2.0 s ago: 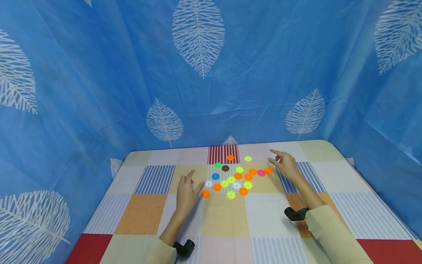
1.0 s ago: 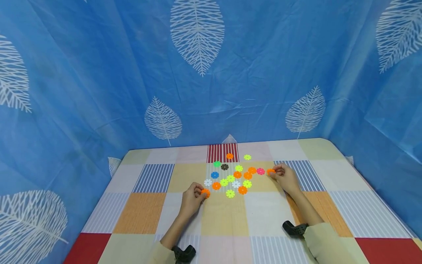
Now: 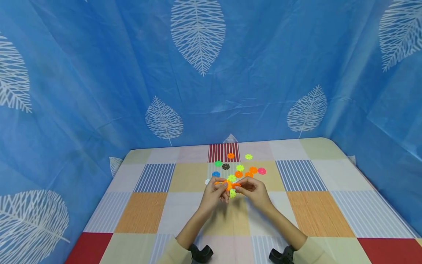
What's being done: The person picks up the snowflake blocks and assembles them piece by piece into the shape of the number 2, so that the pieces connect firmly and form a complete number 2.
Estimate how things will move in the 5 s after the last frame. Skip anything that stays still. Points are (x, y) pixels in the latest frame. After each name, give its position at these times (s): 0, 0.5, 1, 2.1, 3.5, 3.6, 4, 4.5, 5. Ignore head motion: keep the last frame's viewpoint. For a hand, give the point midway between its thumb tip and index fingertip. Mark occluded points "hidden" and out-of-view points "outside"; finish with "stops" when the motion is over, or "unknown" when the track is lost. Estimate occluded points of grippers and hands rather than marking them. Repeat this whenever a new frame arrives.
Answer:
orange snowflake block: (228, 186) (228, 188) (203, 177) (201, 184) (203, 185) (205, 187) (205, 194) (202, 196) (201, 197)
orange snowflake block: (235, 185) (233, 187) (209, 175) (208, 182) (209, 183) (210, 184) (208, 189) (205, 189) (203, 191)
white snowflake block: (207, 181) (207, 181) (207, 181) (218, 179) (215, 179) (215, 178) (211, 182) (207, 181) (206, 184)
left hand: (228, 182) (229, 184) (203, 175) (201, 183) (204, 185) (204, 184) (207, 181) (206, 181) (204, 183)
right hand: (238, 188) (237, 190) (224, 178) (221, 178) (219, 180) (219, 179) (216, 181) (217, 180) (220, 188)

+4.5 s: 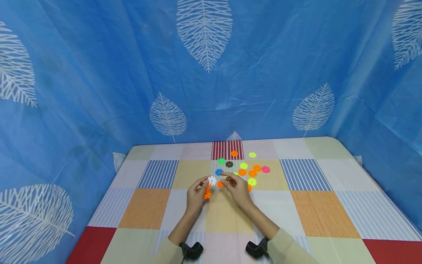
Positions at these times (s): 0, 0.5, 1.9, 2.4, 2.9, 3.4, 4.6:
orange snowflake block: (207, 195) (206, 196) (207, 200) (205, 200) (205, 200) (205, 200) (211, 212)
orange snowflake block: (209, 188) (207, 190) (208, 193) (206, 193) (206, 193) (206, 193) (210, 206)
white snowflake block: (212, 180) (210, 183) (213, 187) (210, 186) (209, 186) (209, 186) (209, 198)
orange snowflake block: (221, 184) (221, 186) (219, 185) (215, 183) (215, 183) (214, 183) (210, 191)
blue snowflake block: (219, 172) (219, 172) (219, 172) (219, 172) (223, 174) (221, 180) (214, 184)
right hand: (222, 179) (224, 186) (220, 186) (219, 170) (223, 173) (224, 179) (221, 178)

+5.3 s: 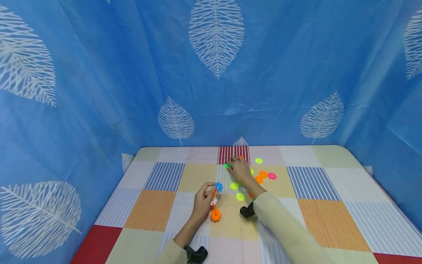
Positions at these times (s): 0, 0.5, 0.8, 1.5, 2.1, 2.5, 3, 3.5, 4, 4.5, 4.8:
orange snowflake block: (216, 216) (216, 216) (216, 217) (214, 217) (214, 219) (215, 215) (215, 216) (214, 218) (219, 220) (230, 222) (231, 223)
orange snowflake block: (214, 209) (214, 209) (214, 209) (213, 209) (213, 212) (213, 208) (214, 209) (214, 211) (217, 213) (226, 216) (226, 217)
white snowflake block: (214, 202) (213, 202) (214, 202) (213, 202) (213, 204) (212, 201) (212, 202) (213, 204) (216, 205) (221, 209) (220, 211)
orange snowflake block: (216, 194) (215, 194) (215, 194) (215, 194) (215, 197) (212, 194) (213, 195) (215, 197) (217, 197) (223, 202) (221, 203)
blue snowflake block: (218, 187) (218, 187) (219, 188) (218, 188) (220, 190) (216, 187) (217, 188) (218, 190) (220, 190) (225, 195) (222, 196)
green snowflake block: (227, 166) (229, 170) (231, 178) (226, 186) (225, 189) (221, 184) (223, 185) (224, 188) (226, 188) (227, 190) (225, 191)
left hand: (218, 187) (217, 189) (218, 190) (217, 190) (218, 192) (214, 189) (215, 190) (217, 191) (219, 191) (229, 184) (227, 185)
right hand: (228, 165) (230, 170) (233, 178) (229, 187) (227, 191) (233, 185) (235, 182) (232, 184) (233, 184) (239, 185) (240, 191)

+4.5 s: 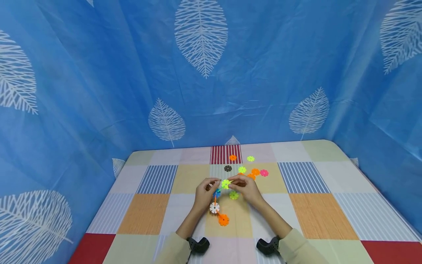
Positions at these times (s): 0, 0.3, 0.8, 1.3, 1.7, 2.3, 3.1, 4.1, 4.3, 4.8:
green snowflake block: (220, 188) (217, 190) (218, 192) (219, 194) (217, 194) (210, 188) (214, 190) (215, 192) stops
neon yellow snowflake block: (226, 184) (221, 185) (222, 186) (224, 189) (222, 190) (214, 182) (217, 185) (219, 187) stops
neon yellow snowflake block: (233, 195) (233, 195) (236, 187) (231, 188) (228, 189) (220, 180) (223, 182) (225, 184) stops
dark brown snowflake block: (228, 168) (228, 168) (228, 168) (228, 168) (228, 168) (228, 168) (242, 172) (232, 183) stops
orange snowflake block: (252, 176) (252, 176) (252, 176) (252, 176) (252, 176) (259, 177) (268, 178) stops
orange snowflake block: hidden (244, 190) hidden hidden hidden hidden (259, 193) (262, 192) stops
right hand: (231, 183) (232, 189) (237, 189) (234, 190) (230, 191) (228, 169) (241, 171) (234, 181) stops

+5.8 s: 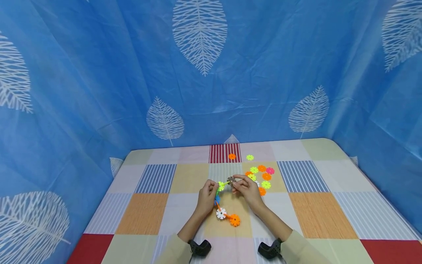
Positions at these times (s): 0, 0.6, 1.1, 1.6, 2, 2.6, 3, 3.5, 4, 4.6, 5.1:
orange snowflake block: (235, 220) (242, 223) (241, 218) stops
orange snowflake block: (228, 217) (234, 223) stops
white snowflake block: (221, 213) (227, 223) stops
orange snowflake block: (218, 206) (221, 218) stops
blue snowflake block: (217, 199) (216, 212) stops
green snowflake block: (218, 193) (217, 205) stops
neon yellow snowflake block: (221, 186) (218, 197) stops
neon yellow snowflake block: (226, 183) (222, 191) (216, 188) stops
dark brown snowflake block: (231, 180) (226, 186) (219, 182) (221, 184) (223, 186) (223, 187) (222, 186) (222, 186) (221, 187) (222, 188) (220, 185)
neon yellow snowflake block: (252, 177) (252, 177) (252, 177) (232, 184) (230, 186) (229, 187) (227, 185) (227, 186) (227, 186) (228, 188) (225, 184)
orange snowflake block: (248, 174) (248, 174) (248, 174) (248, 174) (248, 174) (248, 174) (249, 174) (243, 180) (236, 186) (235, 188) (233, 184)
right hand: (234, 180) (232, 182) (254, 177) (237, 185) (233, 189) (233, 189) (250, 174) (245, 180) (238, 185) (237, 189) (257, 180)

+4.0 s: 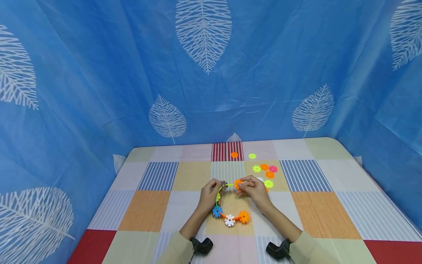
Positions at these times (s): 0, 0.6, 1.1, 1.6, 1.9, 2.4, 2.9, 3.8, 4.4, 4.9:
neon yellow snowflake block: (229, 185) (231, 186) (227, 183) (228, 184) (229, 184) (230, 185) (225, 187) stops
orange snowflake block: (238, 185) (237, 187) (235, 183) (235, 184) (235, 184) (236, 186) (232, 187) (228, 188) stops
white snowflake block: (260, 180) (260, 180) (259, 180) (249, 182) (244, 183) (242, 186) (239, 187) (234, 186) stops
orange snowflake block: (234, 155) (234, 155) (234, 155) (234, 155) (234, 155) (234, 155) (234, 155) (234, 155) (237, 157) (244, 180)
right hand: (241, 184) (240, 188) (259, 179) (249, 181) (246, 185) (244, 188) (244, 189) (237, 150) (240, 158) (246, 178)

